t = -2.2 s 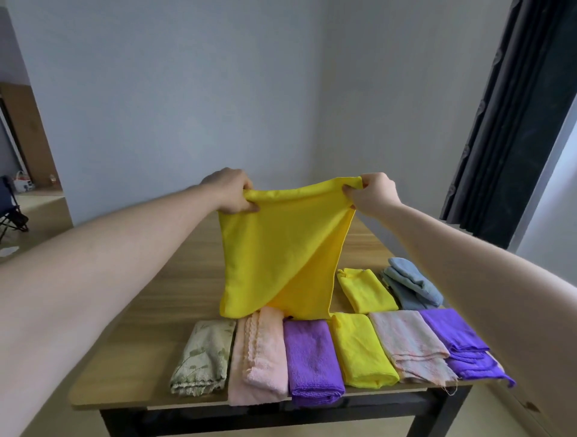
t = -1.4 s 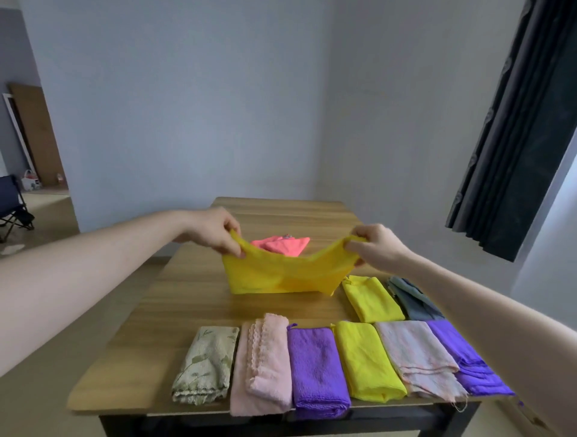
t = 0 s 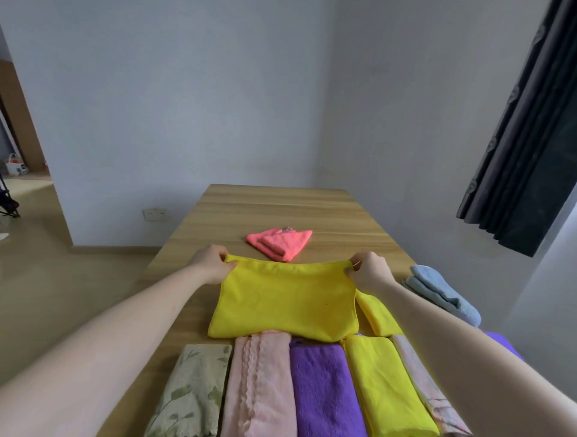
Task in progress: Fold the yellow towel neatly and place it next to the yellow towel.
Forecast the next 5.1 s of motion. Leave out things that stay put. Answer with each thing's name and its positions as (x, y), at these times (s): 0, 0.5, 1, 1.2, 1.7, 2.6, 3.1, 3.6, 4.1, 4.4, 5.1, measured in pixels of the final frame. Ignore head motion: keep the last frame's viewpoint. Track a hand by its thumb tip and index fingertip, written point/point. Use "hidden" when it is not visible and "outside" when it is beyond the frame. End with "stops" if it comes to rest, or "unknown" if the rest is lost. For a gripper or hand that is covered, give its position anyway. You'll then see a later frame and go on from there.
yellow towel: (287, 299) (285, 305) (285, 307) (286, 307) (286, 301) (284, 317) (286, 320) (289, 315) (291, 316) (296, 318) (290, 316)
left hand: (236, 262)/(228, 263) (237, 270)/(230, 265) (234, 278)/(234, 266) (240, 274)/(241, 274) (240, 269)/(239, 266) (211, 308)/(221, 306) (239, 302)/(255, 293) (302, 325)/(298, 301) (303, 329)/(297, 303) (292, 306)/(292, 280) (249, 317)/(247, 297)
right hand: (349, 269)/(351, 262) (344, 278)/(346, 274) (335, 287)/(340, 269) (339, 286)/(336, 271) (343, 277)/(342, 272) (356, 313)/(347, 309) (362, 312)/(345, 306) (327, 321)/(328, 296) (324, 328)/(329, 305) (328, 306)/(333, 285) (342, 326)/(350, 308)

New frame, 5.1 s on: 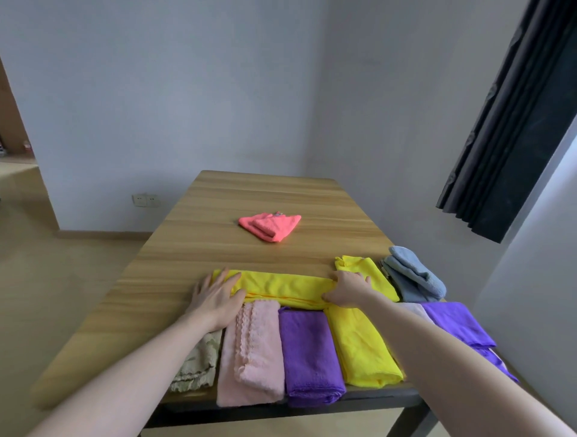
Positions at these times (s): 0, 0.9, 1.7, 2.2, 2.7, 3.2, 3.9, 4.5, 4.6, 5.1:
yellow towel: (279, 287) (288, 283) (268, 283) (261, 286) (257, 280) (254, 282) (268, 283) (279, 270) (287, 269) (313, 275)
left hand: (242, 288)/(240, 271) (239, 290)/(237, 275) (229, 285)/(235, 274) (229, 284)/(237, 283) (248, 287)/(247, 268) (241, 288)/(247, 278) (285, 288)/(271, 274) (302, 298)/(296, 286) (300, 298)/(301, 287) (320, 293)/(316, 280)
right hand: (326, 296)/(333, 282) (335, 261)/(336, 258) (277, 251)/(281, 251) (254, 261)/(258, 259) (269, 288)/(271, 268) (264, 291)/(266, 272) (341, 282)/(343, 259) (355, 300)/(359, 282) stops

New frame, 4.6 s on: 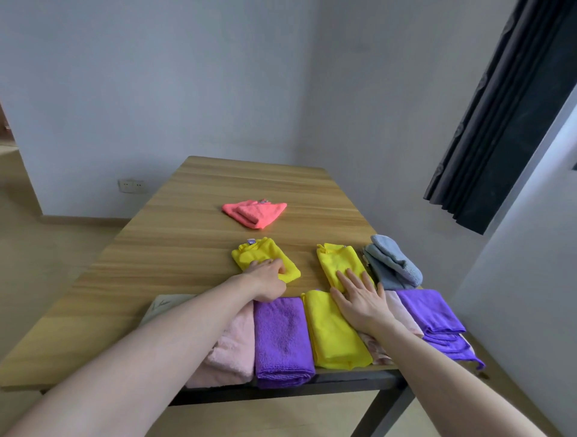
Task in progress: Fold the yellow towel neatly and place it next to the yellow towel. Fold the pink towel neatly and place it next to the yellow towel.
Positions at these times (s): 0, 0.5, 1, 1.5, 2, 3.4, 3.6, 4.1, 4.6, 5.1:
yellow towel: (265, 255) (293, 261) (309, 265) (311, 265) (299, 270) stops
coral pink towel: (254, 213) (254, 213) (254, 213) (254, 213) (254, 213) (246, 256) (249, 257) (242, 250) (244, 233) (244, 215)
left hand: (277, 284)/(279, 273) (297, 279)/(295, 266) (305, 279)/(312, 267) (308, 280)/(311, 271) (257, 243)/(257, 232) (235, 246)/(234, 247) (237, 253)/(237, 246) (247, 219)/(239, 220) (258, 179)/(255, 181) (273, 163)/(273, 164)
right hand: (332, 286)/(337, 269) (332, 287)/(338, 269) (332, 286)/(339, 268) (334, 286)/(340, 267) (303, 274)/(307, 253) (299, 277)/(302, 261) (300, 277)/(303, 261) (301, 277)/(305, 261) (289, 230)/(295, 205) (278, 214)/(279, 199)

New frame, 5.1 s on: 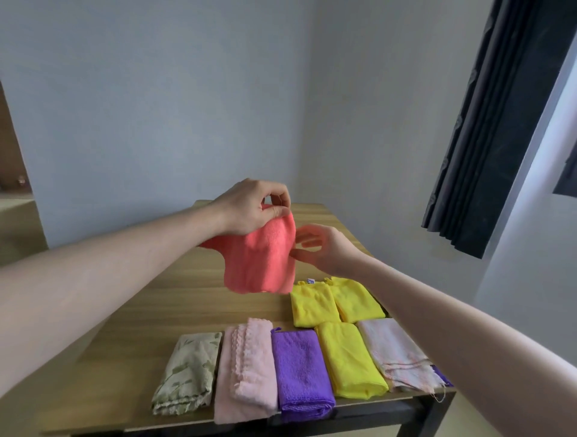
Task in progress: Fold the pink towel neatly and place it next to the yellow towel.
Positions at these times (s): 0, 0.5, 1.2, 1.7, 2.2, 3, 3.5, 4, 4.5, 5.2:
coral pink towel: (260, 255) (244, 291) (264, 274) (270, 242) (285, 245) (274, 361) (280, 344) stops
left hand: (286, 210)/(286, 211) (293, 202)/(290, 202) (247, 228)/(238, 220) (226, 189)/(225, 192) (226, 186)/(226, 191) (184, 379)/(171, 380) (196, 319)/(184, 325) (208, 305)/(188, 317) (198, 357)/(176, 357) (182, 339)/(184, 348)
right hand: (291, 253)/(291, 239) (276, 260)/(271, 240) (294, 238)/(299, 230) (308, 213)/(331, 211) (329, 208)/(360, 210) (373, 389)/(390, 381) (366, 341)/(365, 345) (357, 323)/(357, 320) (367, 344)/(361, 316) (367, 331)/(362, 312)

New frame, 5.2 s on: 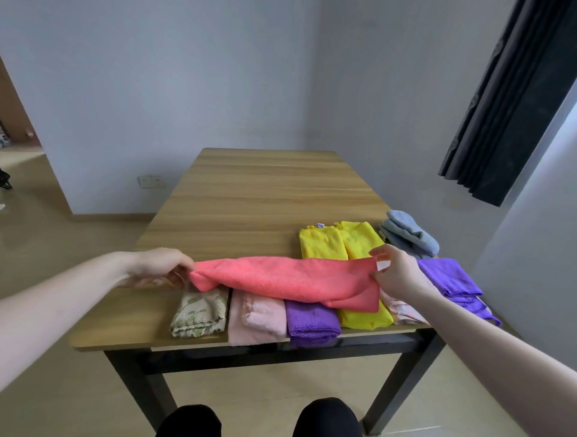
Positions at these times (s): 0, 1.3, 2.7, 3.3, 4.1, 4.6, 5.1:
coral pink towel: (288, 279) (287, 279) (269, 277) (254, 285) (258, 278) (263, 282) (254, 273)
left hand: (193, 274)/(196, 282) (315, 318)/(318, 286) (216, 268)/(222, 260) (215, 264)/(224, 258) (228, 272)/(235, 272) (244, 290)/(259, 276) (232, 261)/(231, 246)
right hand: (374, 271)/(370, 254) (355, 274)/(362, 275) (278, 231)/(279, 229) (232, 260)/(232, 260) (289, 287)/(281, 280) (284, 276)/(301, 269) (277, 265)/(285, 264)

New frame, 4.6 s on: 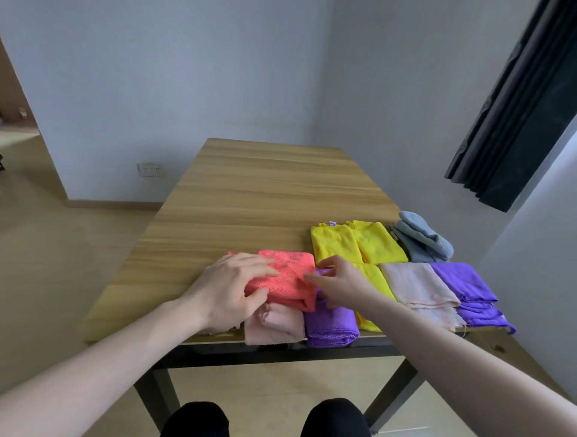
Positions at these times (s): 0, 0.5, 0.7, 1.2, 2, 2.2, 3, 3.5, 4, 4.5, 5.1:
coral pink towel: (281, 279) (272, 269) (268, 268) (249, 277) (252, 271) (246, 273) (250, 265) (280, 217) (295, 238) (296, 239) (300, 235)
left hand: (265, 288)/(278, 273) (251, 256)/(248, 241) (252, 274)/(236, 251) (240, 266)/(236, 256) (247, 258)/(240, 267) (236, 258)/(230, 269) (249, 245)/(242, 247) (274, 206)/(272, 207) (288, 230)/(283, 228) (308, 248)/(295, 236) (320, 250)/(313, 226)
right hand: (302, 274)/(318, 267) (296, 263)/(303, 262) (288, 255)/(294, 253) (251, 253)/(260, 240) (263, 270)/(261, 251) (253, 275)/(258, 255) (266, 270)/(272, 249) (344, 259)/(349, 239) (351, 263)/(354, 251) stops

